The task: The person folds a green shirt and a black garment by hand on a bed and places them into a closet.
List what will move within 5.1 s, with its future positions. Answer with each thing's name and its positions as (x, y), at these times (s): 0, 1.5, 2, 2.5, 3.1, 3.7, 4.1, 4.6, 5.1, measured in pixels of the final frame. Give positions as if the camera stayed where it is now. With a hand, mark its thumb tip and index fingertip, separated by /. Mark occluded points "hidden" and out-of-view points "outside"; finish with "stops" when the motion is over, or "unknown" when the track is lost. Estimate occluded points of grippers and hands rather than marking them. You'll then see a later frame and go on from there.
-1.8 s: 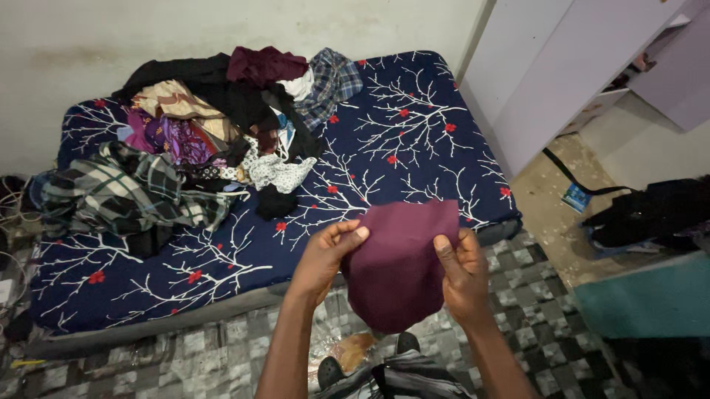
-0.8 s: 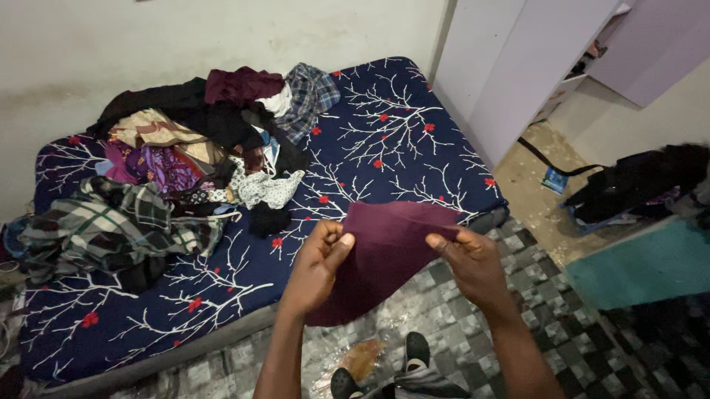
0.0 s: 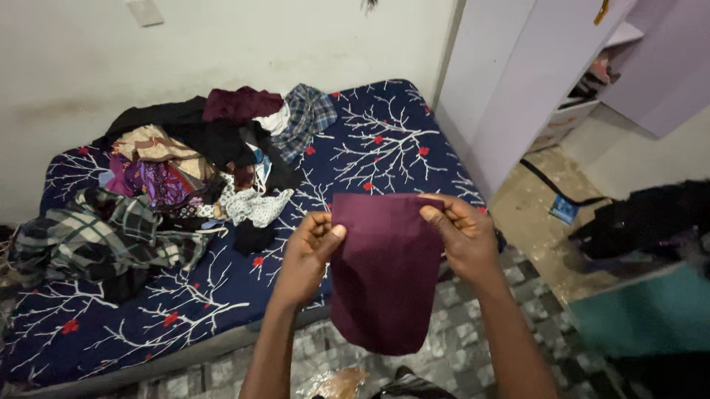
maroon trousers: (384, 273) outside (356, 117) (384, 186) (392, 209) (373, 194) stops
left hand: (343, 231)/(341, 216) outside (356, 143)/(354, 157) (403, 239)/(400, 250) (408, 257)/(401, 265) (362, 197)/(362, 207) (345, 160)/(343, 168) (344, 155)/(344, 166) (337, 157)/(340, 167)
right hand: (427, 211)/(420, 199) outside (385, 138)/(384, 146) (419, 230)/(414, 231) (435, 253)/(432, 256) (388, 183)/(394, 191) (365, 156)/(372, 161) stops

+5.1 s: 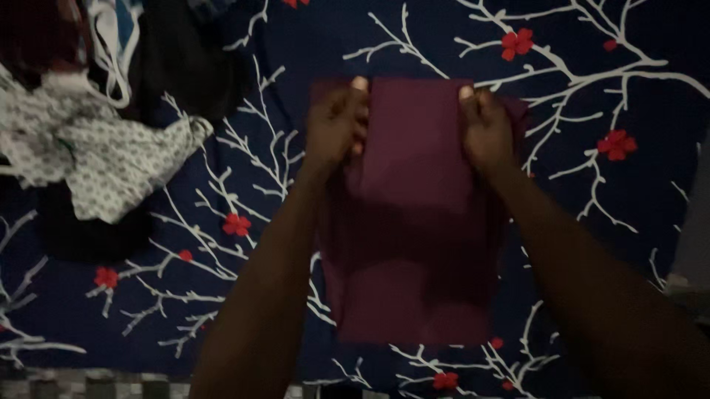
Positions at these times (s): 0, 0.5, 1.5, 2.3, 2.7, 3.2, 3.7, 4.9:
maroon trousers: (413, 211) (411, 210) (411, 210) (412, 210) (411, 201) (413, 196) (411, 198) (403, 204)
left hand: (361, 85)/(364, 107) (336, 257)/(318, 250) (335, 262)/(324, 256) (311, 248)/(323, 262) (312, 240)/(319, 262) (316, 100)/(307, 112) (322, 123)/(301, 112) (354, 294)/(338, 283)
right hand: (463, 93)/(468, 117) (476, 169)/(503, 146) (509, 198)/(525, 197) (513, 119)/(512, 118) (510, 96)/(523, 102) (526, 98)/(533, 92) (519, 92)/(527, 85) (449, 322)/(455, 314)

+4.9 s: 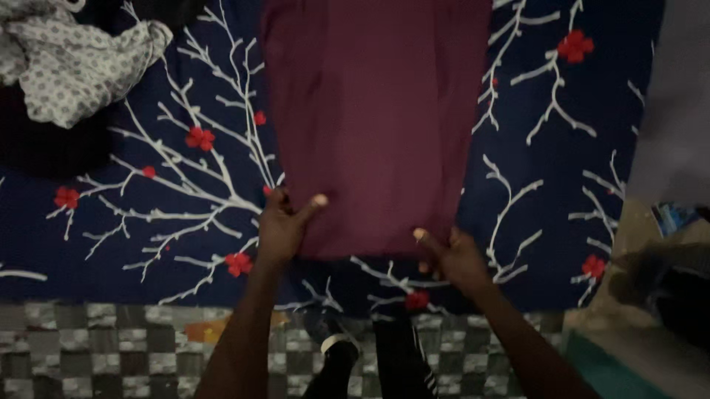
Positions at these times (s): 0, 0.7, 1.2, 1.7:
maroon trousers: (372, 116) (374, 221) (364, 216) (364, 186)
left hand: (319, 195)/(307, 194) (311, 328)/(314, 332) (279, 269)/(295, 256) (326, 186)/(324, 168)
right hand: (418, 234)/(427, 233) (421, 339)/(415, 330) (464, 296)/(464, 305) (405, 188)/(409, 167)

